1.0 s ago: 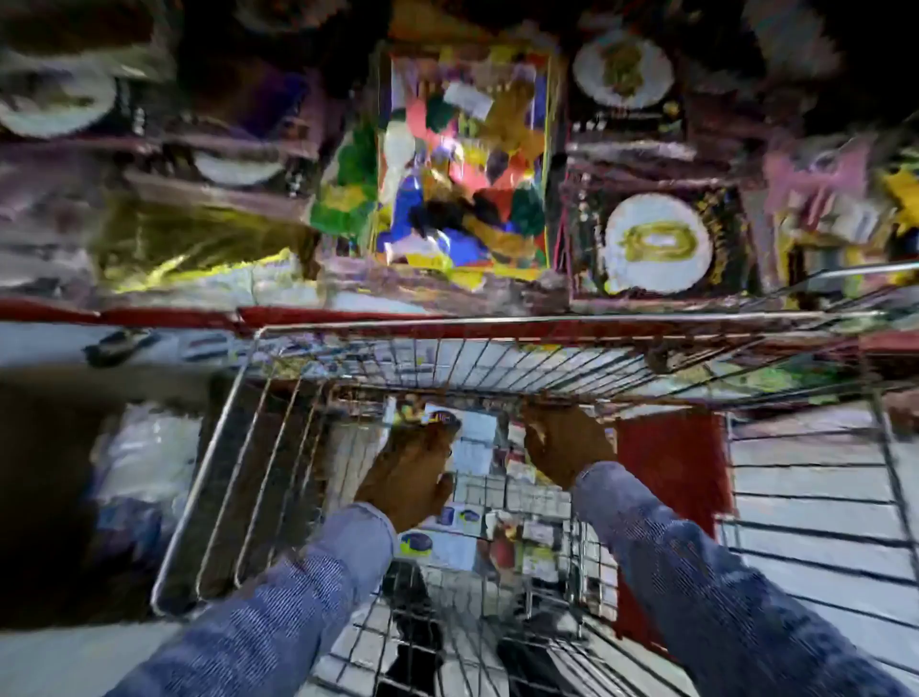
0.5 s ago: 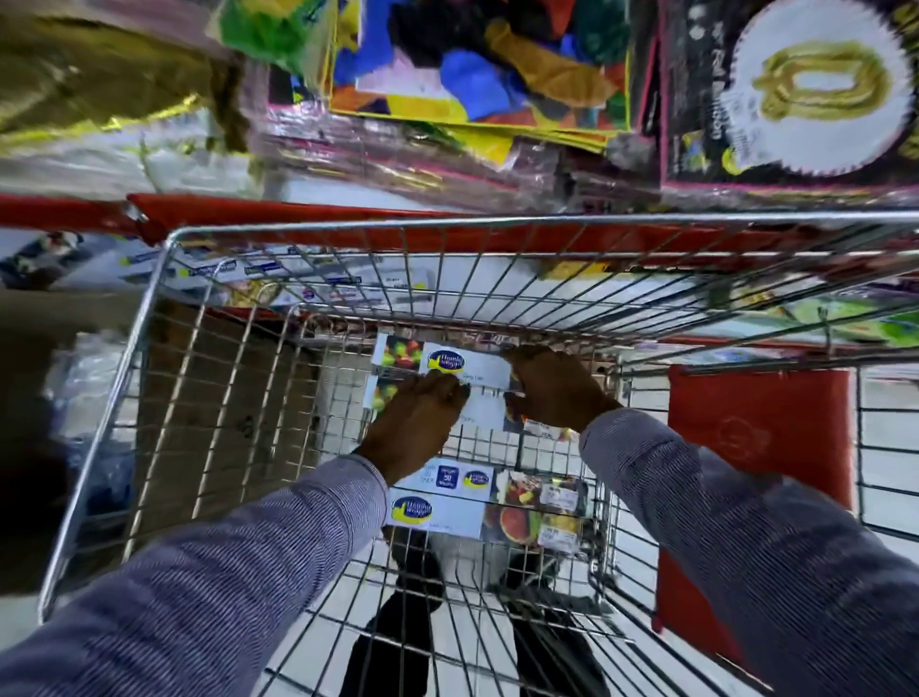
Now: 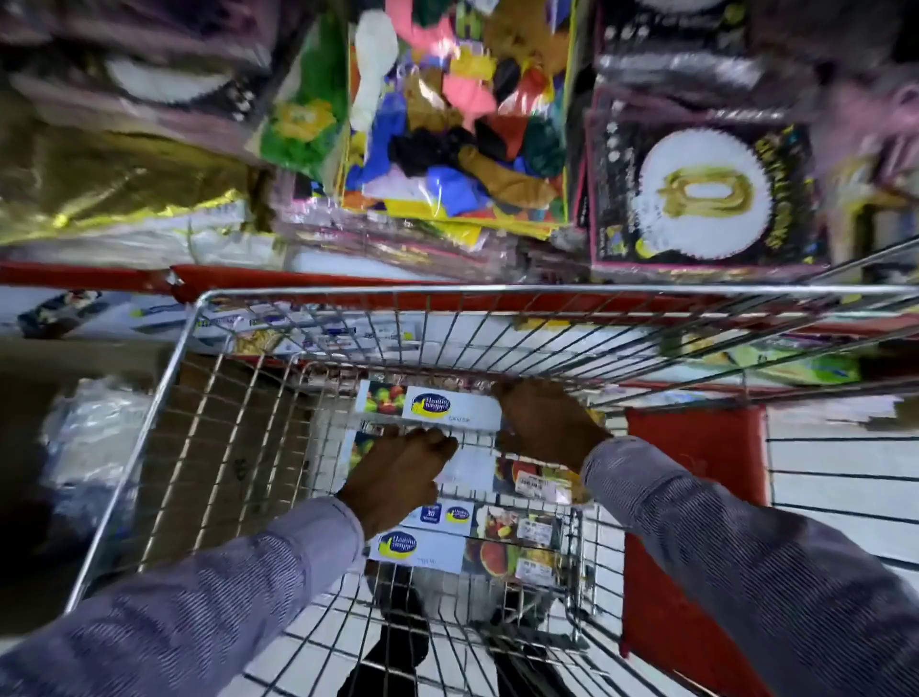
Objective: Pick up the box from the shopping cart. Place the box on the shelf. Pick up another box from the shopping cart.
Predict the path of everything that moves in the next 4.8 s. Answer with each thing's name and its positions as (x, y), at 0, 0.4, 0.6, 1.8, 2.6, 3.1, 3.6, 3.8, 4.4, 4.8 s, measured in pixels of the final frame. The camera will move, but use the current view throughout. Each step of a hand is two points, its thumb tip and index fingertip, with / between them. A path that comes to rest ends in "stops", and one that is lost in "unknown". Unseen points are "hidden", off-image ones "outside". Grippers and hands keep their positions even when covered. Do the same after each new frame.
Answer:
light blue cling film box: (462, 408) (511, 266) hidden hidden hidden hidden hidden hidden hidden hidden
light blue cling film box: (467, 467) (503, 426) (705, 132) hidden outside outside outside stops
light blue cling film box: (468, 519) (468, 519) (468, 519) (468, 519) (468, 519) (468, 519) (468, 519) (468, 519) (468, 519) (445, 510)
left hand: (427, 481)/(447, 436) (440, 522)/(480, 336) unknown
right hand: (496, 432)/(497, 386) (574, 339)/(577, 232) unknown

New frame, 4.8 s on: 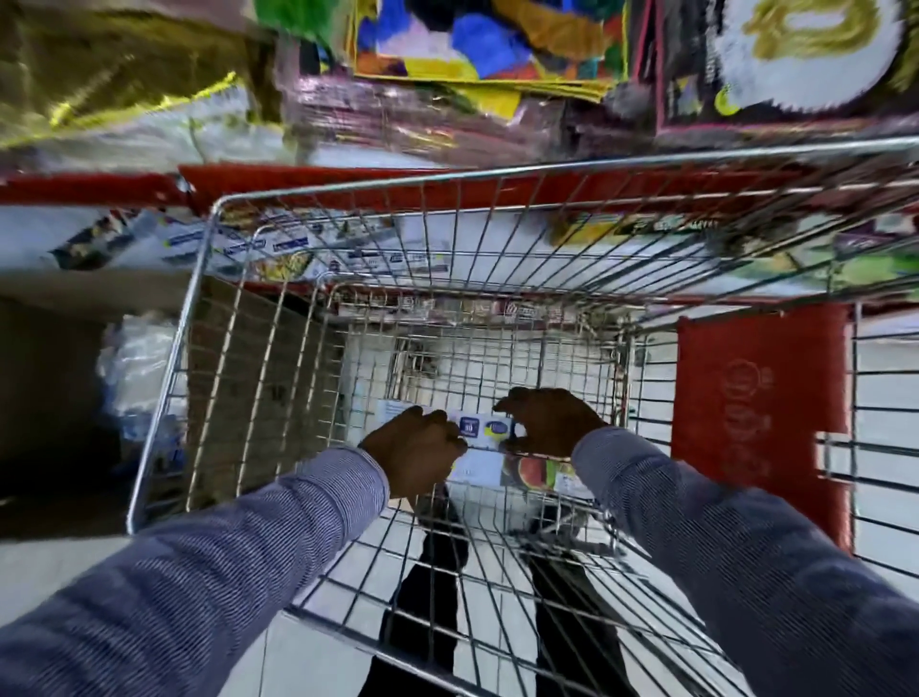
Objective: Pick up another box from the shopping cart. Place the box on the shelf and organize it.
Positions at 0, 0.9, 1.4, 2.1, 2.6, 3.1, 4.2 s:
light blue cling film box: (481, 430) (503, 350) hidden hidden hidden hidden hidden
light blue cling film box: (484, 469) (502, 466) hidden hidden hidden hidden hidden
left hand: (445, 459)/(448, 449) (473, 470)/(486, 422) unknown
right hand: (503, 445)/(504, 405) (519, 377)/(511, 310) unknown

